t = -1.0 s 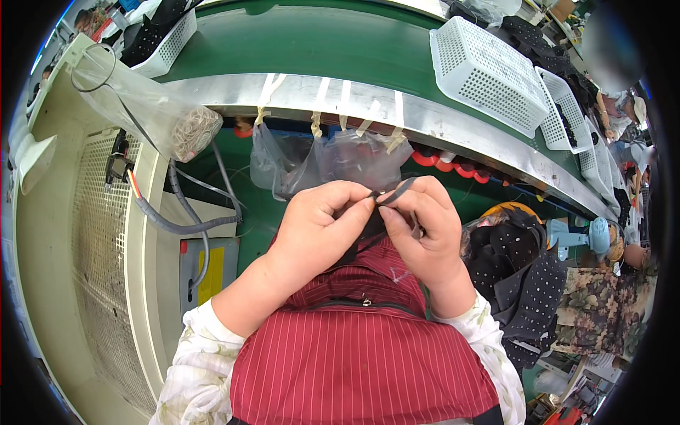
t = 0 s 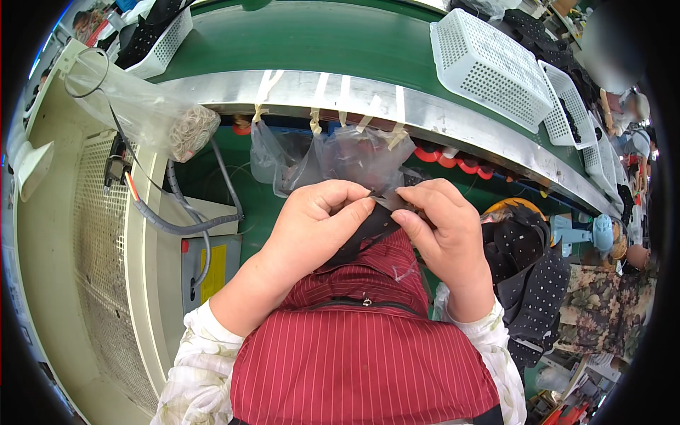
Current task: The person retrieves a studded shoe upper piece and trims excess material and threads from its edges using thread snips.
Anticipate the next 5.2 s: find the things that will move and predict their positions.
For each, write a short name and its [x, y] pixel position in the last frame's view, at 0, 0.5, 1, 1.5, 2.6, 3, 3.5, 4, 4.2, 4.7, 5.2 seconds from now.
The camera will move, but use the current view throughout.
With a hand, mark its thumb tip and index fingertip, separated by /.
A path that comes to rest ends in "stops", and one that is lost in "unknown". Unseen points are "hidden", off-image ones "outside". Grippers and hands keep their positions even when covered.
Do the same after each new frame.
black studded shoe upper: [370, 225] [379, 221] [386, 217] [374, 221] [379, 226] [369, 220] [366, 222] [365, 242] [368, 229] [375, 213] [400, 255]
thread snips: [423, 217] [434, 207] [445, 197] [443, 196] [458, 173] [431, 229] [411, 220] [377, 209] [400, 215] [446, 192] [446, 211]
thin black tape strip: [387, 201] [390, 198] [393, 206] [392, 201] [413, 207] [380, 219] [358, 219] [220, 179] [226, 182] [237, 173] [217, 167]
left hand: [368, 204]/[371, 202] [372, 208]/[374, 208] [375, 220]/[375, 214] [368, 208]/[374, 198] [364, 236]/[369, 233] [369, 223]/[377, 184] [365, 203]/[365, 188] [358, 211]/[374, 184] [361, 205]/[366, 171] [363, 191]/[371, 181] [358, 259]/[383, 266]
right hand: [396, 219]/[406, 195] [401, 211]/[409, 195] [410, 205]/[414, 207] [410, 200]/[413, 201] [436, 176]/[431, 158] [402, 249]/[392, 207] [384, 230]/[391, 209] [368, 220]/[376, 212] [382, 218]/[386, 211] [416, 204]/[417, 202] [426, 233]/[409, 180]

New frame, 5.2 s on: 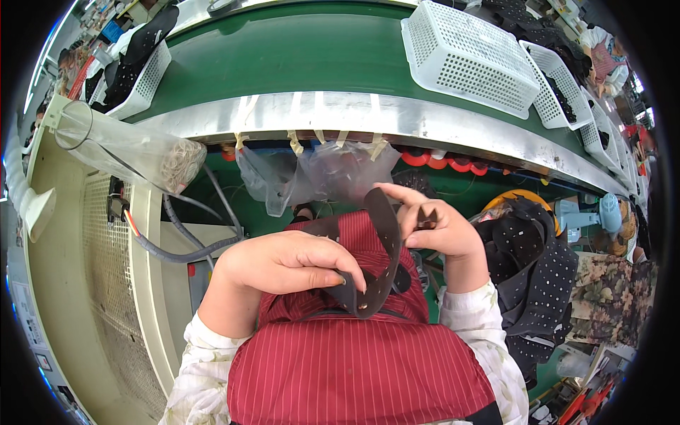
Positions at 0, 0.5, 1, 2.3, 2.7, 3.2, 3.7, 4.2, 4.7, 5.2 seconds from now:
black studded shoe upper: [377, 271] [387, 273] [384, 213] [399, 133] [394, 132] [366, 130] [364, 135] [364, 137] [365, 136] [370, 134]
thread snips: [426, 220] [414, 208] [493, 166] [519, 171] [476, 108] [377, 84] [343, 97] [341, 98] [350, 96] [370, 98]
thin black tape strip: [197, 204] [195, 211] [199, 193] [224, 169] [214, 154] [203, 181] [206, 165] [233, 169] stops
left hand: [331, 280]/[356, 285] [365, 291]/[379, 310] [367, 159]/[386, 155] [377, 144]/[384, 121] [372, 151]/[384, 122] [350, 145]/[345, 120] stops
right hand: [406, 244]/[385, 192] [401, 239]/[397, 238] [464, 183]/[464, 181] [502, 162]/[502, 164] [443, 119]/[443, 116] [360, 94]/[362, 99] [336, 105]/[343, 112] [338, 107]/[344, 113] [346, 108]/[348, 107] [364, 106]/[371, 110]

